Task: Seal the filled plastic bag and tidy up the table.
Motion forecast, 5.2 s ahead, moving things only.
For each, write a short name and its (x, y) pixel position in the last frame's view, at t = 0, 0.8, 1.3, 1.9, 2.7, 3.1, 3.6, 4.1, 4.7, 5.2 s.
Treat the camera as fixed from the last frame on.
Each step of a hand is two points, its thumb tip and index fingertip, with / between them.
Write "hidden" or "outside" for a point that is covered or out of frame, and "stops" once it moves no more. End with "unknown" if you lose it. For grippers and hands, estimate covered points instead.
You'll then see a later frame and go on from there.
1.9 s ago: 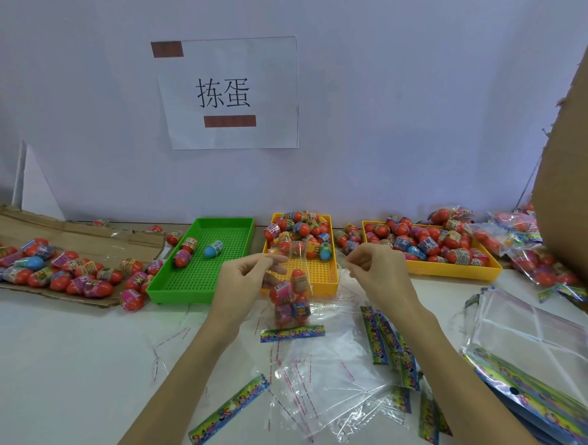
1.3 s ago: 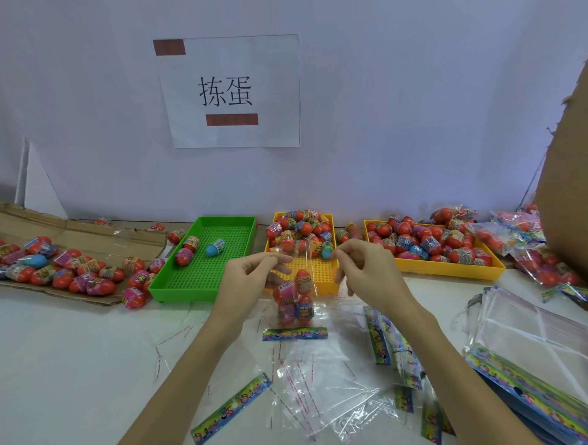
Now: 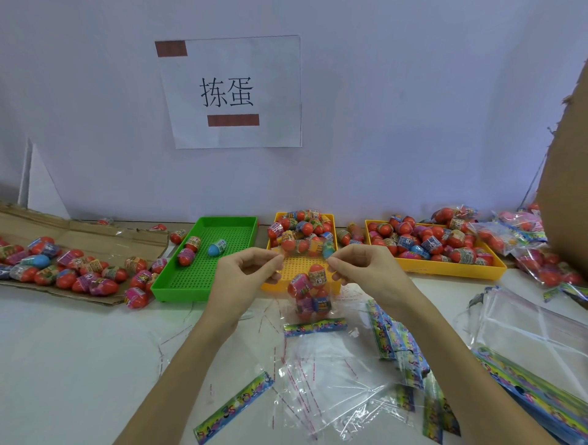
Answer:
clear plastic bag of red eggs with colorful header: (310, 292) (312, 295) (309, 287) (308, 293) (306, 296) (305, 293) (315, 286) (310, 270) (320, 291) (302, 273)
left hand: (280, 260)/(281, 257) (291, 269)/(287, 264) (280, 263)/(281, 256) (274, 269)/(282, 262) (287, 275)/(285, 268) (285, 273)/(284, 263) (297, 265)/(300, 265) (285, 252)/(290, 257) (306, 267)/(308, 257) (275, 251)/(279, 252)
right hand: (332, 260)/(329, 264) (331, 259)/(328, 263) (336, 252)/(333, 254) (334, 263)/(329, 261) (342, 263)/(325, 264) (327, 266)/(324, 249) (329, 251)/(319, 234) (334, 239)/(321, 245) (311, 257)/(309, 265) (329, 248)/(330, 262)

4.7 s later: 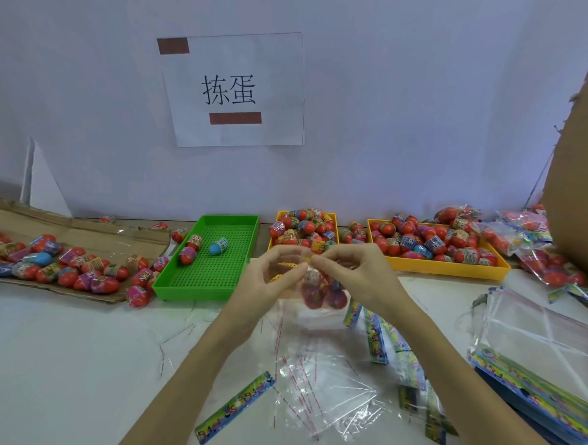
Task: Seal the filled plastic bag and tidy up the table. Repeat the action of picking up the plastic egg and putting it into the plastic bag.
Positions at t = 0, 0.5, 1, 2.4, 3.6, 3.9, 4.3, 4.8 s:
clear plastic bag of red eggs with colorful header: (322, 291) (304, 272) (297, 258) (323, 240) (345, 238) (529, 227) stops
clear plastic bag with colorful header: hidden hidden hidden hidden hidden hidden (335, 345) (327, 318)
left hand: (308, 266)/(310, 256) (277, 250)/(281, 251) (262, 241)/(267, 238) (293, 270)/(304, 244) (250, 237)/(263, 241) (295, 261)/(295, 270) (348, 349)/(353, 324) (309, 279)/(319, 293)
right hand: (313, 256)/(311, 264) (331, 248)/(332, 261) (328, 252)/(319, 264) (329, 253)/(332, 230) (367, 238)/(350, 241) (406, 233)/(413, 223) (364, 253)/(349, 245) (324, 269)/(321, 274)

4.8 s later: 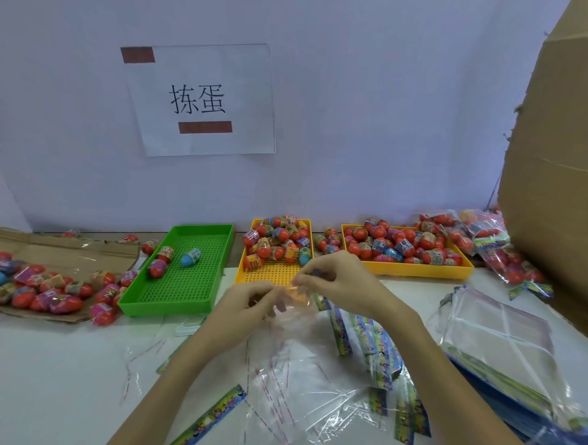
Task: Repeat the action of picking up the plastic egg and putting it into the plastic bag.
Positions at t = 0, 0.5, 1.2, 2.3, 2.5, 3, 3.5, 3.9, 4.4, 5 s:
clear plastic bag with colorful header: (299, 326) (288, 275) (268, 320) (275, 307) (266, 330) (250, 310) (255, 314) (255, 314) (264, 313) (265, 314)
blue plastic egg: (305, 256) (305, 256) (305, 256) (305, 256) (305, 256) (305, 256) (305, 256) (304, 258) (302, 241) (265, 262)
left hand: (280, 287)/(291, 301) (263, 271)/(264, 272) (268, 263)/(257, 280) (299, 313)/(284, 256) (299, 310)/(288, 275) (272, 288)/(263, 273) (283, 290)/(274, 277) (284, 293)/(274, 278) (287, 293)/(276, 273) (285, 290)/(276, 260)
right hand: (295, 276)/(292, 281) (324, 248)/(318, 247) (275, 277)/(274, 277) (282, 277)/(286, 279) (270, 288)/(264, 294) (303, 264)/(300, 259) (301, 260)/(300, 255) (297, 266)/(292, 266) (292, 248)/(303, 226) (264, 272)/(260, 247)

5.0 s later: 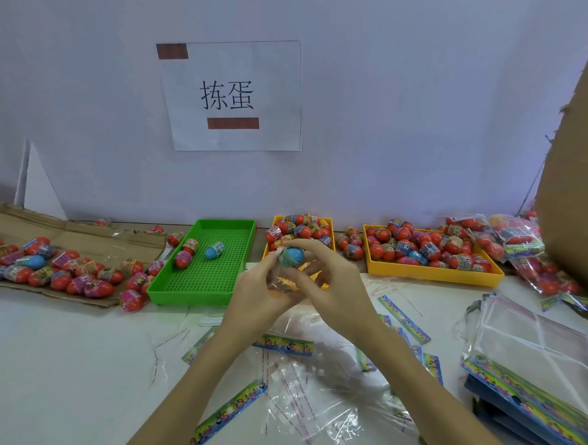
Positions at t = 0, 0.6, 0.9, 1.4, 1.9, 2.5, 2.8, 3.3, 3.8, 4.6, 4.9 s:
clear plastic bag with colorful header: (289, 310) (293, 309) (301, 300) (298, 299) (291, 293) (301, 301) (300, 304) (292, 301) (295, 300) (279, 281) (278, 293)
blue plastic egg: (292, 258) (296, 253) (302, 251) (300, 254) (294, 272) (303, 303) (303, 307) (285, 297) (289, 296) (269, 294) (266, 303)
red plastic egg with printed wrapper: hidden hidden hidden hidden hidden hidden hidden hidden hidden (311, 253) (326, 242)
left hand: (310, 288)/(301, 257) (313, 284)/(303, 257) (306, 279)/(309, 258) (280, 258)/(297, 248) (282, 254)/(301, 245) (302, 260)/(310, 240) (321, 317)/(313, 253) (303, 303)/(308, 261) (311, 301)/(307, 271) (295, 269)/(286, 257) (295, 268)/(286, 257)
right hand: (290, 268)/(288, 243) (293, 262)/(291, 238) (301, 262)/(295, 239) (299, 265)/(304, 244) (296, 269)/(295, 261) (302, 270)/(304, 266) (303, 264)/(306, 264) (298, 272)/(288, 268) (300, 267)/(292, 262) (307, 254)/(314, 240) (323, 245)/(331, 228)

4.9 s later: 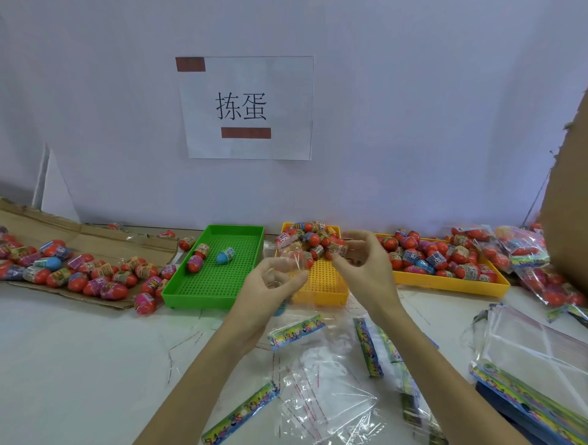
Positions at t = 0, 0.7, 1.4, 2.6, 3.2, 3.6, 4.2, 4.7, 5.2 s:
clear plastic bag with colorful header: (289, 298) (299, 300) (298, 303) (315, 306) (314, 309) (323, 304) (322, 301) (314, 291) (313, 290)
blue plastic egg: (278, 308) (296, 298) (300, 316) (315, 318) (303, 322) (318, 309) (321, 292) (312, 280) (312, 272)
red plastic egg with printed wrapper: (336, 250) (311, 265) (312, 272) (325, 264) (322, 316) (338, 302) (338, 297) (331, 292) (322, 290)
left hand: (308, 275)/(297, 264) (325, 291)/(311, 254) (322, 287)/(310, 255) (316, 283)/(314, 281) (318, 283)/(318, 273) (319, 327)/(323, 269) (308, 291)/(310, 291) (322, 301)/(309, 282) (311, 283)/(309, 269)
right hand: (333, 252)/(342, 236) (316, 270)/(308, 256) (318, 279)/(308, 259) (334, 264)/(330, 252) (315, 306)/(319, 303) (339, 282)/(336, 292) (330, 293)/(325, 275) (330, 286)/(332, 275) (335, 286)/(323, 272)

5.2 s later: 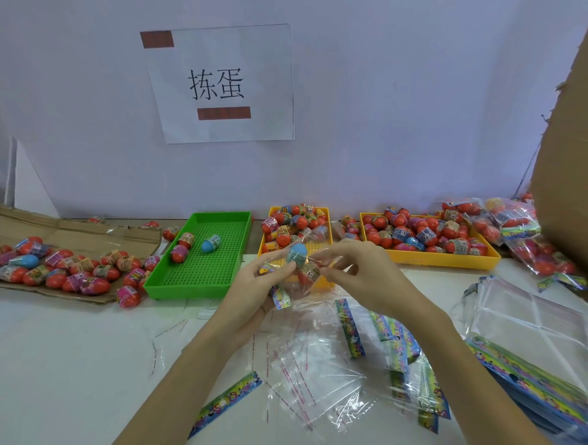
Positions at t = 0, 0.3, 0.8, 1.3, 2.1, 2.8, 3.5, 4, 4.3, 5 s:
clear plastic bag with colorful header: (299, 273) (298, 274) (298, 290) (292, 291) (259, 257) (280, 270) (285, 275) (289, 281) (287, 277) (258, 260)
blue plastic egg: (298, 255) (299, 257) (296, 280) (283, 290) (249, 266) (270, 274) (277, 278) (271, 277) (267, 277) (259, 276)
red plastic egg with printed wrapper: (309, 273) (303, 278) (302, 301) (302, 302) (271, 264) (291, 277) (297, 285) (302, 289) (298, 287) (272, 267)
red plastic egg with orange wrapper: hidden hidden hidden hidden (286, 237) (313, 228) (301, 228) (282, 270) (278, 266) (245, 254)
left hand: (296, 266)/(295, 252) (295, 264)/(296, 259) (310, 283)/(302, 255) (307, 286)/(305, 276) (266, 249)/(258, 244) (288, 264)/(281, 251) (303, 276)/(294, 245) (305, 270)/(299, 249) (302, 265)/(291, 251) (266, 247)/(252, 232)
right hand: (321, 268)/(309, 254) (312, 273)/(312, 263) (317, 280)/(308, 288) (347, 255)/(317, 257) (283, 244)/(277, 229) (317, 233)/(319, 215) (309, 235)/(299, 209) (296, 249)/(284, 246) (298, 241)/(288, 243) (288, 256)/(282, 243)

